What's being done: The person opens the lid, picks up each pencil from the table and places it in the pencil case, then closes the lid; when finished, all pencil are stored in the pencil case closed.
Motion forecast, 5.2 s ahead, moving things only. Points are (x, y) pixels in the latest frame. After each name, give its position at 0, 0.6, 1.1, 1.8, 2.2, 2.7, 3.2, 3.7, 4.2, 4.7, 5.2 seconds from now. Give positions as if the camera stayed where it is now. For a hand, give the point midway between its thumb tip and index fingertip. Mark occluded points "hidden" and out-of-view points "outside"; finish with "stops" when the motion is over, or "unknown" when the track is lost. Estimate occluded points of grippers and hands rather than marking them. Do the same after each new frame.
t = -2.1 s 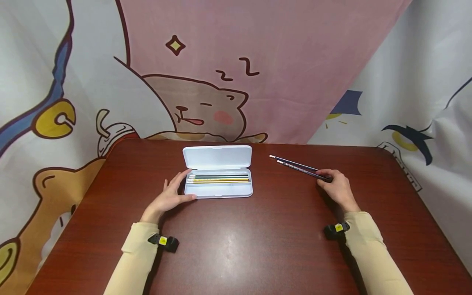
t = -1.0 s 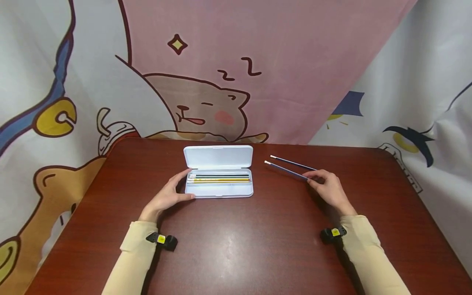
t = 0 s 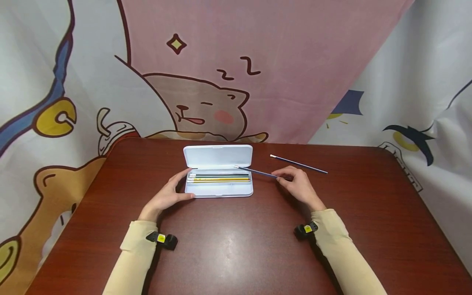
dark blue pencil with white eraser: (260, 172) (245, 174) (239, 176) (219, 175) stops
right hand: (281, 177) (266, 177) (261, 178) (240, 176) (239, 173) (255, 174) (272, 171) (291, 165) (307, 165) (319, 167) (321, 168)

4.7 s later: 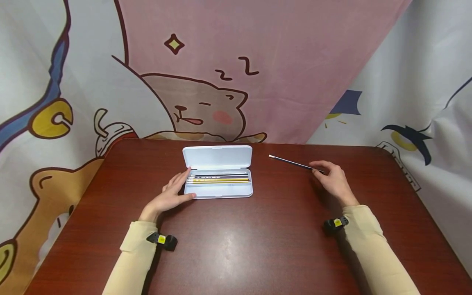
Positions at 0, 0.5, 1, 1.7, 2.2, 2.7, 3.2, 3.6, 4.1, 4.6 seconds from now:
dark blue pencil with white eraser: (297, 164) (297, 164) (296, 166) (285, 172) (271, 172) (249, 173) (228, 171) (219, 172) stops
right hand: (318, 167) (319, 168) (320, 173) (311, 176) (296, 175) (276, 175) (257, 173) (244, 172) (243, 171) (262, 162)

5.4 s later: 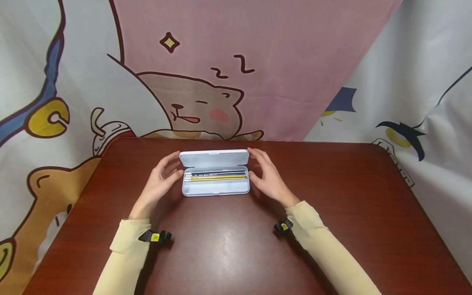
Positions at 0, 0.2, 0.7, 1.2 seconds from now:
left hand: (185, 162) (184, 167) (186, 179) (187, 186)
right hand: (254, 160) (255, 163) (252, 178) (250, 185)

